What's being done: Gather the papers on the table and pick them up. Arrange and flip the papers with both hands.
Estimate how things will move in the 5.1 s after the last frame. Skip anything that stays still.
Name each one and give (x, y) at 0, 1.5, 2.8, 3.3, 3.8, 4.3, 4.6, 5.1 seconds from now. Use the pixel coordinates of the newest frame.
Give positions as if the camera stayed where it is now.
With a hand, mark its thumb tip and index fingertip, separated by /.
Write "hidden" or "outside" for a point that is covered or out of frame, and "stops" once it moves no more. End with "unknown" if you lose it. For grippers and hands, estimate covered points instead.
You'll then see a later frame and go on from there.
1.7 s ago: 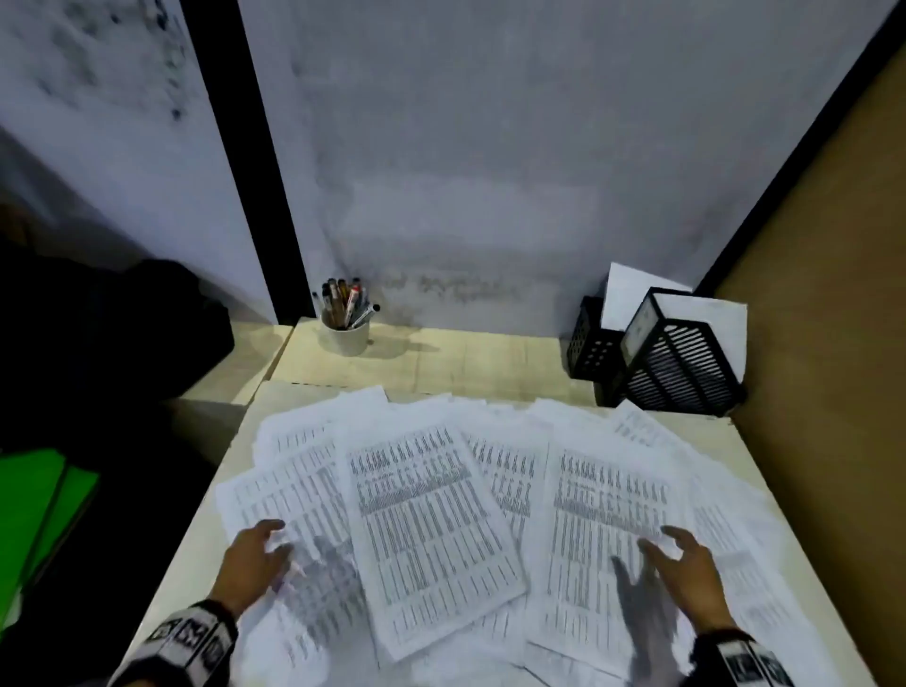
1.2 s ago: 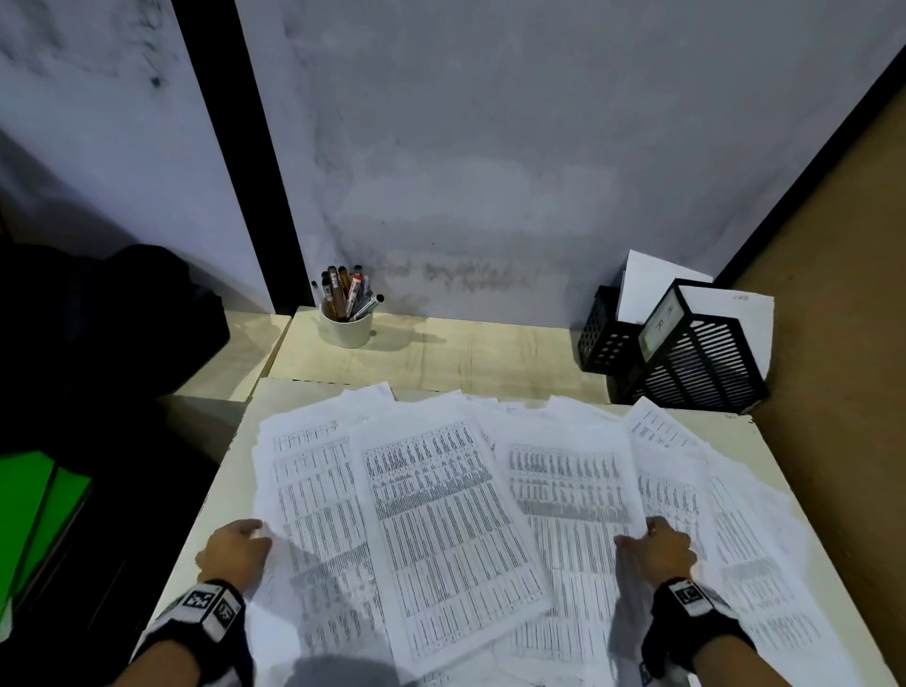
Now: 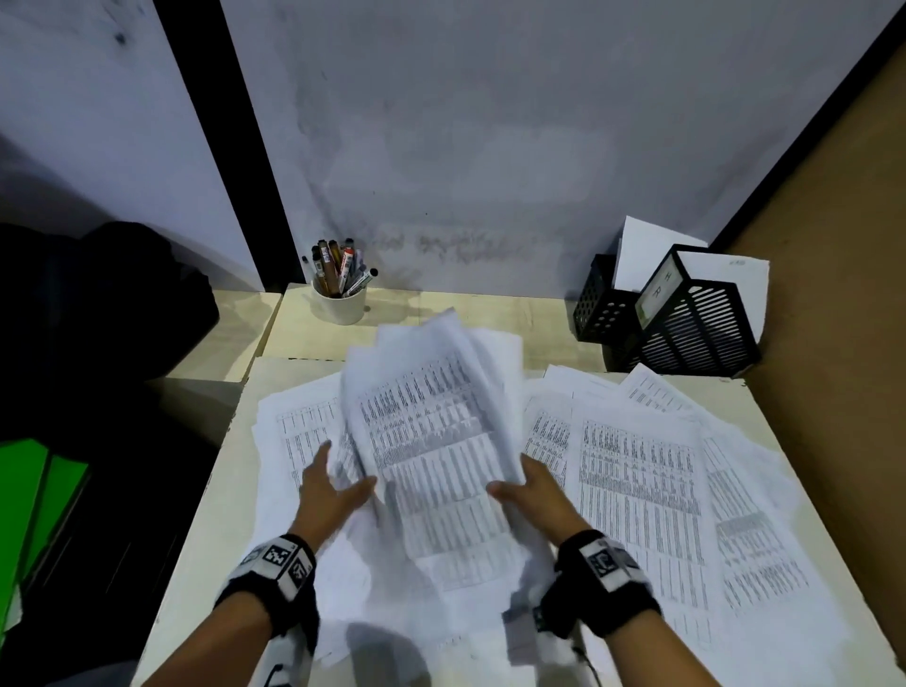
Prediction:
main stack of printed papers: (436, 467) (511, 469) (512, 413) (513, 404) (495, 417) (521, 390) (470, 414) (465, 434)
small bunch of printed sheets: (640, 510) (640, 510) (640, 510) (640, 510) (640, 510) (640, 510) (640, 510) (666, 529)
left hand: (388, 474)/(330, 436) (426, 424)/(446, 430) (475, 439)/(446, 384) (468, 398)/(455, 373) (452, 431)/(446, 413) (465, 441)/(453, 467) (425, 458)/(419, 484) (421, 475)/(418, 509)
right hand: (490, 483)/(492, 471) (562, 473)/(568, 469) (569, 413)/(574, 393) (586, 405)/(589, 379) (548, 430)/(543, 413) (607, 416)/(611, 401) (730, 522)/(761, 536) (722, 520)/(754, 518)

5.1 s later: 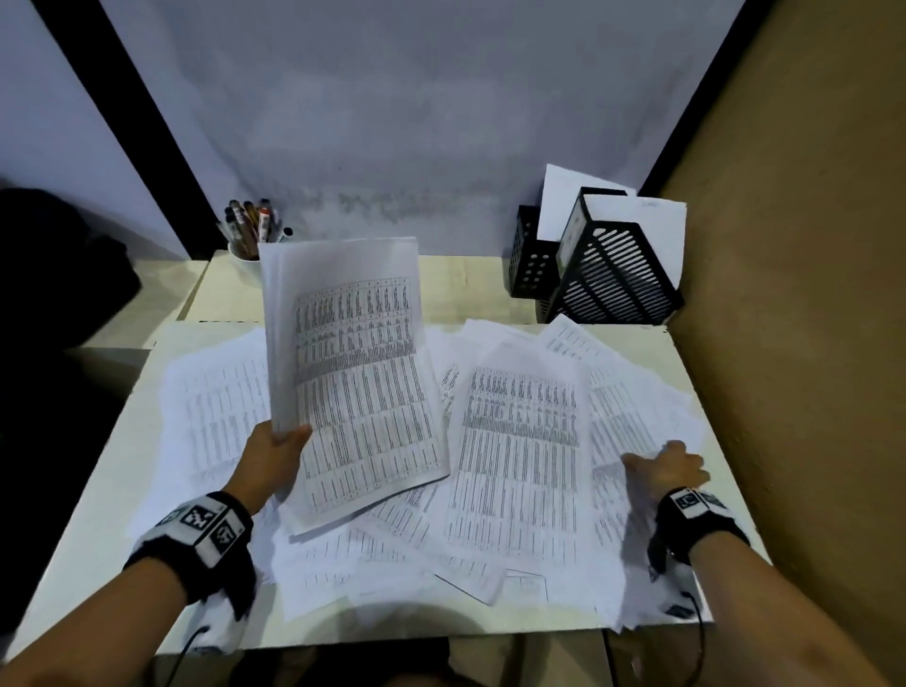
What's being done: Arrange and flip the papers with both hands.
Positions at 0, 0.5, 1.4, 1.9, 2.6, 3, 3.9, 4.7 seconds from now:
main stack of printed papers: (357, 382) (368, 390) (273, 397) (273, 369) (299, 338) (385, 311) (397, 373) (385, 398)
small bunch of printed sheets: (518, 456) (496, 456) (360, 458) (309, 355) (305, 392) (302, 345) hidden hidden
bunch of printed table sheets: hidden (557, 446) (557, 446) (557, 446) (557, 446) (557, 446) (557, 446) (529, 444)
left hand: (307, 422)/(298, 453) (317, 430)/(312, 450) (221, 436)/(217, 448) (235, 407)/(232, 424) (310, 401)/(308, 427) (290, 364)/(311, 361) (349, 406)/(350, 388) (329, 425)/(319, 450)
right hand: (624, 459)/(658, 456) (506, 455)/(553, 450) (448, 480)/(472, 481) (572, 377)/(580, 352) (480, 386)/(486, 378) (444, 370)/(460, 355) (447, 355)/(452, 345) (643, 473)/(683, 470)

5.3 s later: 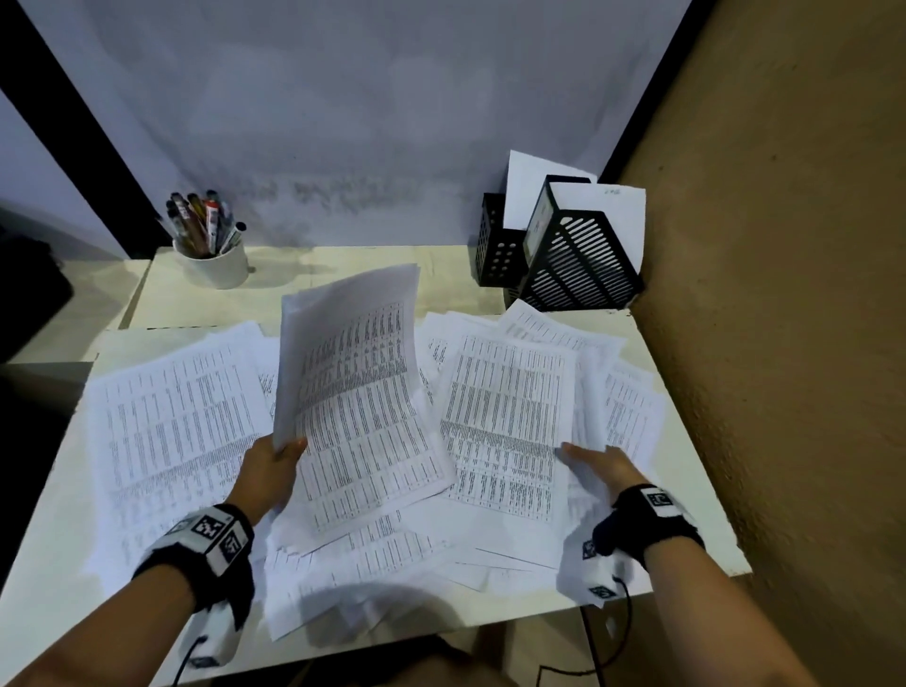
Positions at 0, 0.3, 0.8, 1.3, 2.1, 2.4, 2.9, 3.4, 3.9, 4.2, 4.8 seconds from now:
main stack of printed papers: (357, 404) (359, 414) (328, 404) (316, 411) (276, 266) (375, 272) (379, 336) (376, 368) (380, 347) (382, 342) (396, 345)
bunch of printed table sheets: (505, 432) (502, 431) (516, 390) (622, 285) (388, 326) (352, 277) hidden hidden hidden hidden hidden
left hand: (301, 438)/(293, 460) (305, 448)/(298, 468) (274, 438)/(266, 459) (267, 441)/(259, 459) (291, 352)/(296, 375) (303, 358)/(295, 328) (314, 332)/(307, 314) (316, 357)/(312, 340) (316, 323)/(314, 315) (287, 237)/(296, 238) (317, 311)/(317, 299)
right hand: (555, 447)/(577, 460) (529, 463)/(559, 465) (573, 408)/(572, 417) (700, 324)/(694, 326) (454, 374)/(450, 350) (435, 355)/(443, 328) (441, 332)/(448, 308) (433, 348)/(441, 333) (434, 319)/(445, 309) (477, 250)/(465, 281) (452, 332)/(452, 316)

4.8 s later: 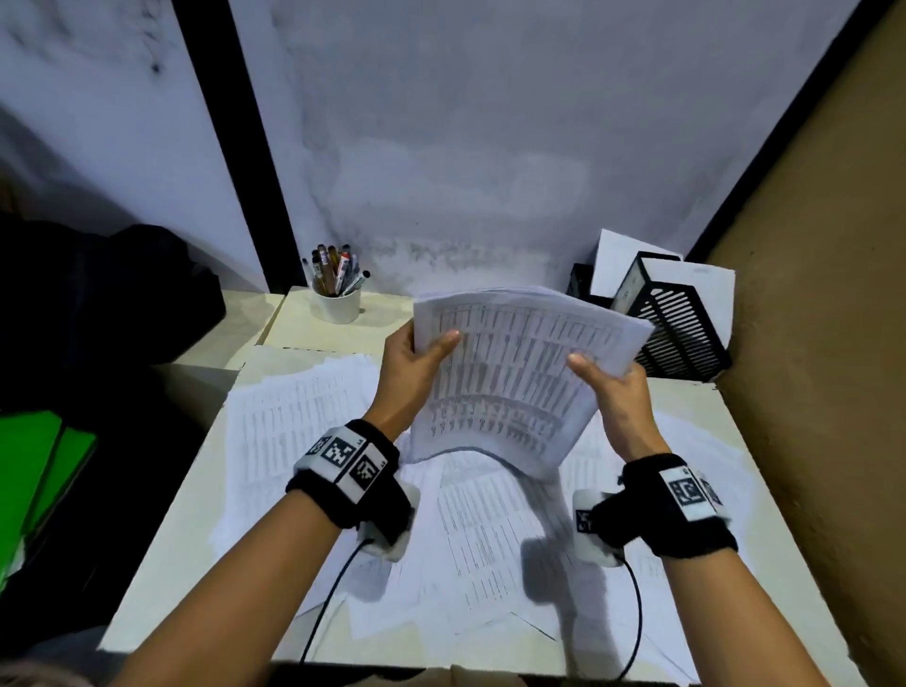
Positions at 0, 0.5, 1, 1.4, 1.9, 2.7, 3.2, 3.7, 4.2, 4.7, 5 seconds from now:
main stack of printed papers: (510, 375) (503, 401) (516, 435) (534, 437) (545, 434) (526, 421) (451, 352) (450, 391) (439, 392) (453, 385) (455, 371)
bunch of printed table sheets: (290, 432) (309, 468) (356, 460) (369, 471) (365, 452) (332, 342) (403, 332) hidden hidden hidden hidden
left hand: (452, 339)/(450, 330) (305, 493)/(266, 472) (315, 499)/(289, 461) (346, 488)/(345, 484) (324, 459)/(322, 455) (287, 383)/(293, 377) (395, 384)/(386, 354) (408, 385)/(403, 356) (369, 294)/(390, 316) (410, 375)/(403, 358) (422, 410)/(413, 401)
right hand: (559, 371)/(561, 357) (552, 400)/(556, 402) (560, 441)/(563, 445) (574, 445)/(583, 453) (590, 438)/(598, 444) (560, 424)/(563, 430) (525, 365)/(524, 361) (493, 401)/(502, 379) (546, 310)/(529, 333) (502, 384)/(510, 373) (513, 383)/(514, 383)

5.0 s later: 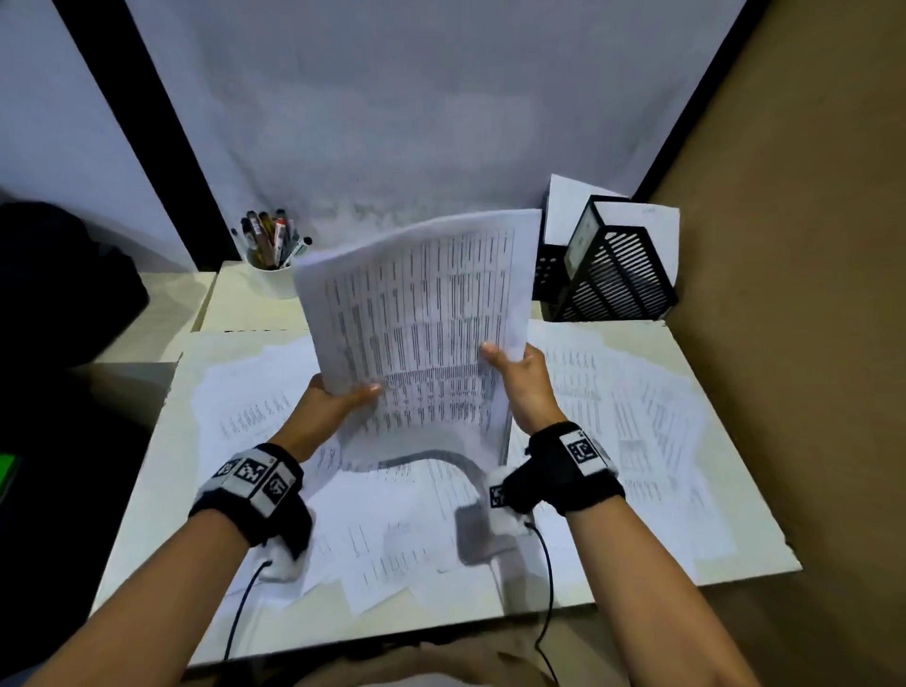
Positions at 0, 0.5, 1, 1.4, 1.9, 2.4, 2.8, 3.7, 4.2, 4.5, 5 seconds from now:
main stack of printed papers: (422, 337) (414, 376) (412, 400) (400, 414) (380, 416) (345, 397) (343, 399) (369, 369) (419, 334) (434, 282) (426, 351)
fanned bunch of printed sheets: (580, 404) (545, 428) (536, 421) (514, 426) (497, 434) (507, 455) (500, 441) (608, 278) (450, 289) (442, 266) (454, 328)
left hand: (393, 382)/(381, 374) (372, 416)/(362, 434) (370, 442)/(367, 463) (355, 454)/(349, 476) (337, 456)/(328, 478) (301, 442)/(291, 464) (298, 441)/(289, 461) (336, 404)/(332, 414) (336, 304)/(379, 305) (360, 316)/(355, 301) (342, 355)/(354, 325)
right hand: (483, 343)/(483, 343) (635, 429)/(668, 443) (545, 442)/(567, 428) (528, 474)/(555, 462) (502, 492)/(538, 468) (532, 480)/(554, 464) (561, 456)/(571, 442) (664, 350)/(663, 341) (510, 360)/(514, 344) (496, 358)/(503, 348) (504, 356)/(509, 350)

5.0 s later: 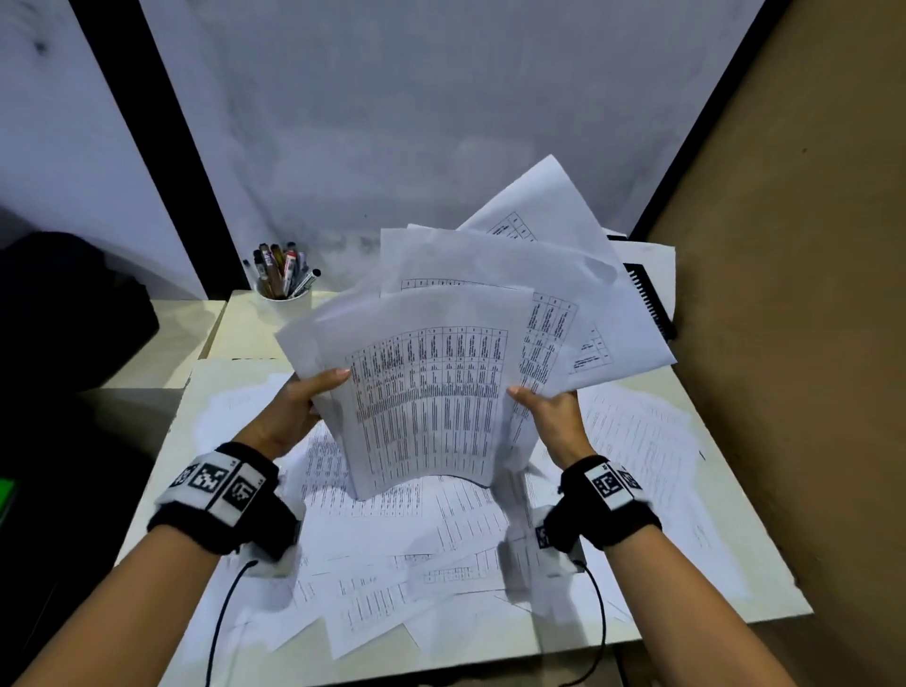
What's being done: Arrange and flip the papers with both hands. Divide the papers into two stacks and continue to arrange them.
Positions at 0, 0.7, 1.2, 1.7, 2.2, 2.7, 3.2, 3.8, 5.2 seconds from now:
main stack of printed papers: (432, 382) (432, 383) (436, 376) (429, 379) (430, 373) (424, 378) (442, 380) (468, 433) (465, 451)
loose printed sheets: (234, 418) (234, 418) (234, 418) (234, 418) (234, 418) (234, 418) (234, 418) (278, 455) (287, 458)
left hand: (353, 385)/(363, 356) (399, 387)/(381, 363) (395, 384)/(387, 364) (393, 355)/(379, 337) (352, 280)/(354, 263) (378, 392)/(367, 374) (365, 457)/(345, 425) (258, 487)/(221, 488) (274, 498)/(244, 492)
right hand: (507, 388)/(512, 382) (477, 382)/(487, 367) (485, 376)/(482, 367) (497, 320)/(505, 318) (527, 286)/(516, 305) (471, 389)/(469, 370) (486, 406)/(486, 408) (513, 439)/(517, 440) (510, 458)/(515, 458)

